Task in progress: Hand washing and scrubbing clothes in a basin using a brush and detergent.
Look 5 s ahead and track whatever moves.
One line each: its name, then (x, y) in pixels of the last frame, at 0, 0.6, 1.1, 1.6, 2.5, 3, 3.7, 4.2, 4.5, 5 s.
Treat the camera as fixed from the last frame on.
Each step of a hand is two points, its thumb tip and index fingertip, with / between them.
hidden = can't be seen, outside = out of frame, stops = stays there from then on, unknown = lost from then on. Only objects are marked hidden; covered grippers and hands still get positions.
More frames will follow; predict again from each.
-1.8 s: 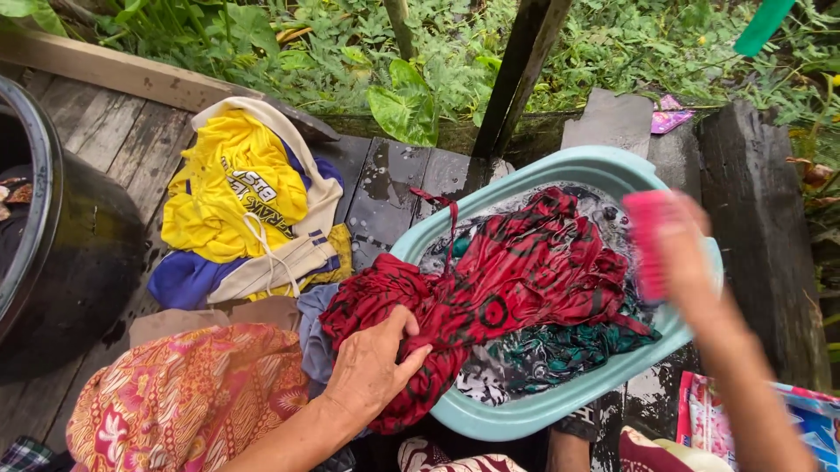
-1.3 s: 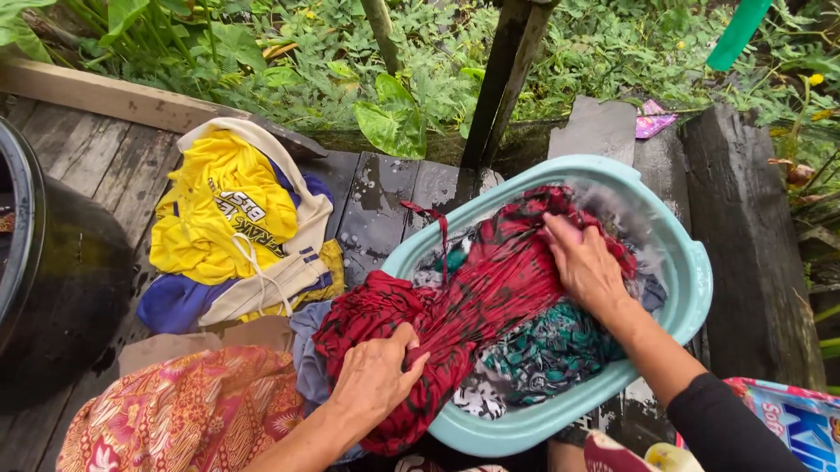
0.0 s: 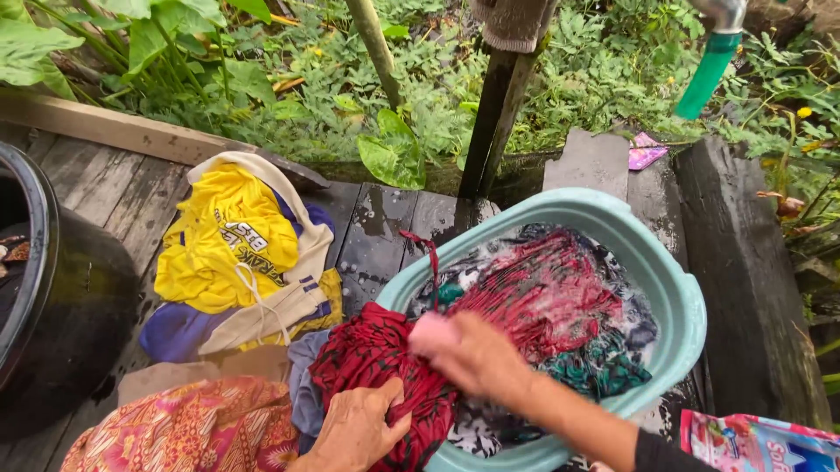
pink scrub brush: (437, 337) (495, 286) (491, 293) (470, 317) (681, 215) (652, 303) (595, 298) (507, 331) (551, 268) (532, 269)
red and black patterned garment: (453, 321) (449, 345) (446, 352) (433, 357) (480, 299) (469, 322) (474, 327) (455, 320) (451, 326) (442, 325)
left hand: (405, 416)/(394, 398) (405, 419)/(390, 406) (405, 419)/(394, 403) (404, 420)/(392, 406) (398, 294)/(401, 289) (430, 401)/(429, 376) (445, 350)/(441, 327) (416, 412)/(400, 387) (392, 419)/(378, 407) (396, 423)/(383, 408)
right hand: (437, 365)/(416, 343) (490, 300)/(475, 291) (484, 308)/(467, 292) (468, 335)/(453, 316) (701, 192)/(664, 170) (665, 282)/(645, 282) (604, 274)/(586, 272) (511, 322)/(514, 282) (546, 287)/(529, 264) (532, 292)/(509, 269)

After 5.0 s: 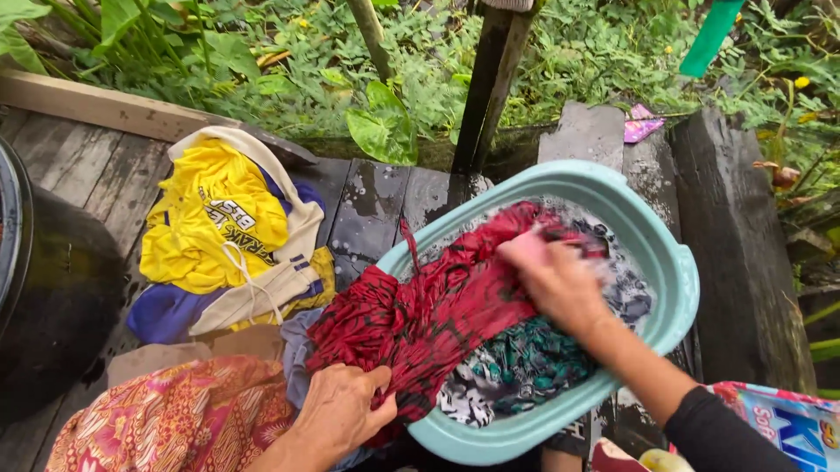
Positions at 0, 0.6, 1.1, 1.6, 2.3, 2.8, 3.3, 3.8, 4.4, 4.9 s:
pink scrub brush: (530, 252) (546, 248) (588, 248) (580, 254) (557, 288) (744, 176) (526, 282) (524, 268) (491, 289) (469, 296)
red and black patterned garment: (440, 308) (446, 315) (451, 315) (447, 318) (455, 336) (508, 280) (459, 306) (450, 314) (440, 333) (433, 341)
left hand: (394, 404)/(382, 390) (393, 415)/(383, 400) (398, 417)/(387, 405) (396, 432)/(388, 419) (406, 333)/(396, 318) (366, 289)/(369, 302) (424, 363)/(397, 347) (403, 371)/(388, 371) (402, 382)/(388, 372) (405, 377)/(383, 376)
right hand: (530, 274)/(507, 252) (533, 266)/(523, 243) (563, 269)/(551, 248) (562, 271)/(555, 248) (550, 284)/(559, 267) (800, 187)/(776, 143) (527, 297)/(525, 267) (509, 284)/(503, 260) (475, 316)/(467, 292) (463, 317)/(447, 301)

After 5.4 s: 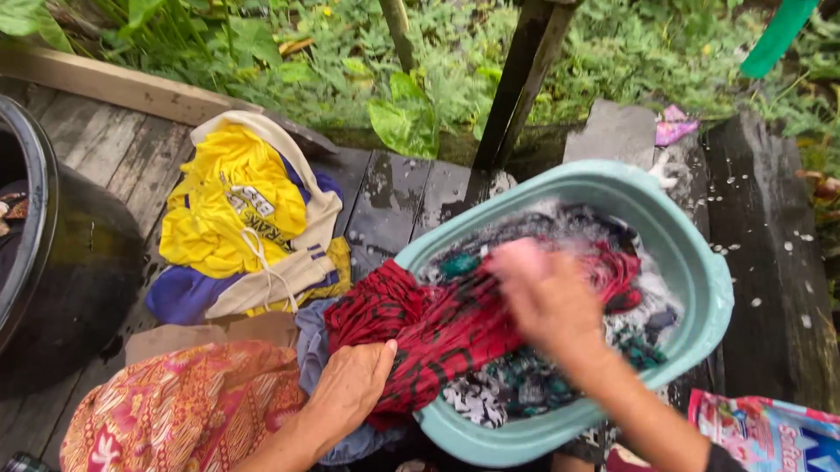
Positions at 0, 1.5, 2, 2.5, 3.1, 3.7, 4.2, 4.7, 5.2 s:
pink scrub brush: (521, 264) (612, 230) (645, 241) stops
red and black patterned garment: (453, 328) (468, 319) (477, 320) (499, 322) (505, 315) (498, 324) (502, 312) (489, 313) (498, 327)
left hand: (391, 346)/(378, 371) (394, 356)/(380, 376) (440, 327)/(450, 304) (487, 314)/(499, 292) (481, 311)/(521, 284) (477, 299)/(495, 297) (492, 324)/(471, 323) (488, 257)/(494, 245) (508, 283)/(511, 272)
right hand: (501, 285)/(493, 261) (594, 248)/(595, 222) (545, 259)/(548, 253) (567, 312)/(573, 306) (605, 265)/(590, 266) (551, 294)/(552, 276) (593, 273)/(590, 252) (608, 264)/(618, 266) (519, 293)/(507, 286)

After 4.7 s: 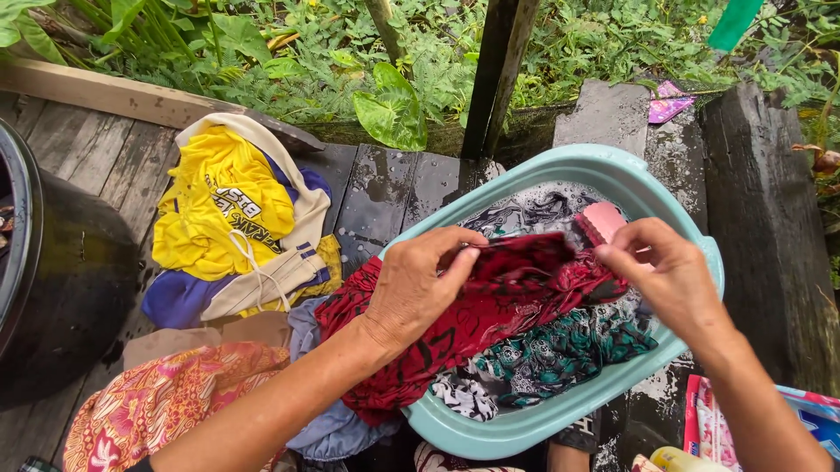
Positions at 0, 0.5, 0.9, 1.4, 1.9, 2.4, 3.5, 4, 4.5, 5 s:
pink scrub brush: (605, 226) (605, 226) (605, 226) (605, 226) (603, 239) (464, 302) (532, 253) (526, 262) (512, 273) (488, 282)
red and black patterned garment: (479, 308) (487, 322) (468, 297) (497, 293) (467, 307) (445, 318) (461, 316) (459, 318) (456, 325) (455, 330)
left hand: (473, 252)/(480, 240) (491, 280)/(494, 268) (462, 249)/(454, 223) (426, 336)/(425, 304) (432, 377)/(443, 344) (403, 382)/(425, 356) (407, 389)/(429, 360) stops
right hand: (603, 254)/(614, 256) (512, 286)/(500, 279) (594, 258)/(586, 248) (658, 188)/(659, 193) (601, 249)/(625, 232) (471, 321)/(453, 305) (530, 258)/(517, 248) (519, 276)/(506, 267) (514, 279)/(494, 271) (487, 296)/(475, 287)

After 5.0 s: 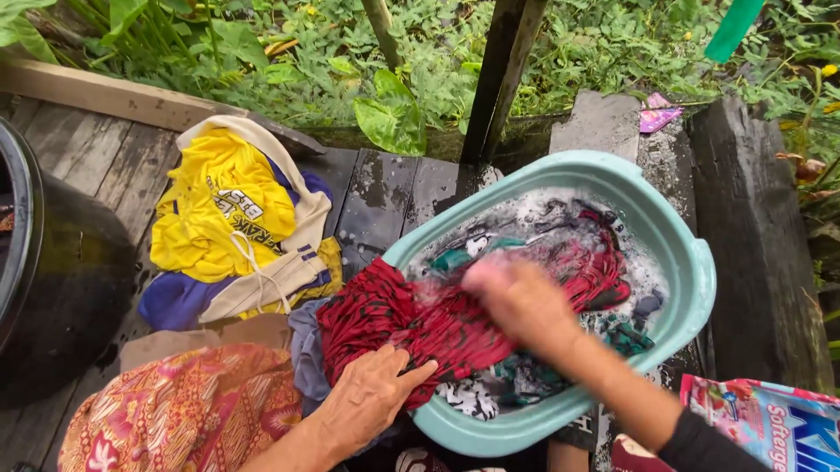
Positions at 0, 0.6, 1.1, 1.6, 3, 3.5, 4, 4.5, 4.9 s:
pink scrub brush: (488, 277) (529, 251) (551, 244) (579, 299) (573, 332) (572, 306) (583, 339) (735, 236) (510, 221)
red and black patterned garment: (453, 328) (459, 321) (463, 311) (454, 316) (486, 306) (468, 303) (495, 306) (505, 280) (448, 308)
left hand: (406, 388)/(432, 361) (401, 389)/(432, 359) (407, 373)/(428, 351) (410, 334)/(405, 325) (498, 323)/(496, 272) (481, 289)/(475, 288) (509, 229)/(499, 238) (437, 285)/(419, 218) (377, 331)/(380, 310)
right hand: (484, 294)/(472, 285) (513, 268)/(514, 258) (544, 255)/(535, 242) (567, 292)/(583, 265) (564, 344)/(567, 296) (553, 306)/(545, 298) (575, 353)/(541, 265) (739, 240)/(698, 182) (498, 244)/(493, 201)

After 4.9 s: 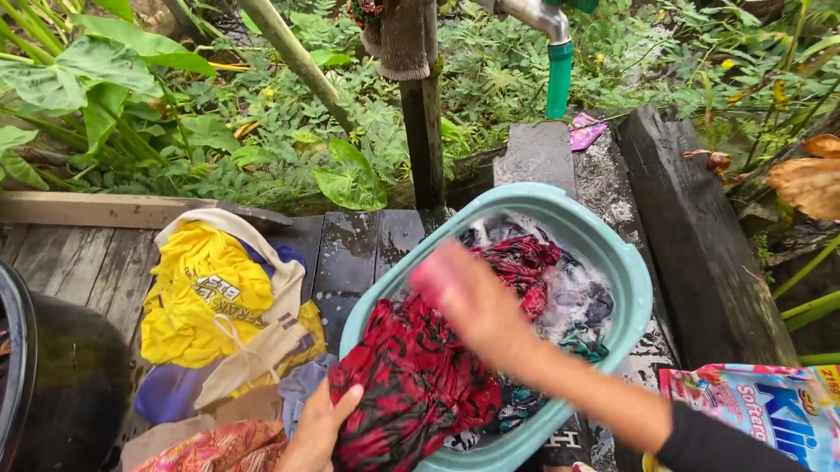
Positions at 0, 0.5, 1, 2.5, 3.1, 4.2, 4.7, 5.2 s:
pink scrub brush: (442, 275) (489, 260) (507, 252) (506, 255) (584, 266) (403, 350) (440, 298) (468, 276)
red and black patterned garment: (427, 354) (428, 361) (431, 371) (439, 361) (438, 361) (439, 344) (419, 375) (419, 370)
left hand: (359, 389)/(362, 366) (366, 428)/(364, 397) (327, 453)/(342, 427) (373, 427)/(367, 436) outside/(386, 467) (371, 459)/(375, 419) (360, 468)/(371, 418) (360, 461)/(369, 423)
right hand: (441, 295)/(433, 255) (480, 278)/(472, 256) (492, 266)/(484, 247) (500, 262)/(495, 243) (586, 252)/(581, 242) (405, 376)/(398, 354) (435, 320)/(419, 305) (456, 303)/(454, 282)

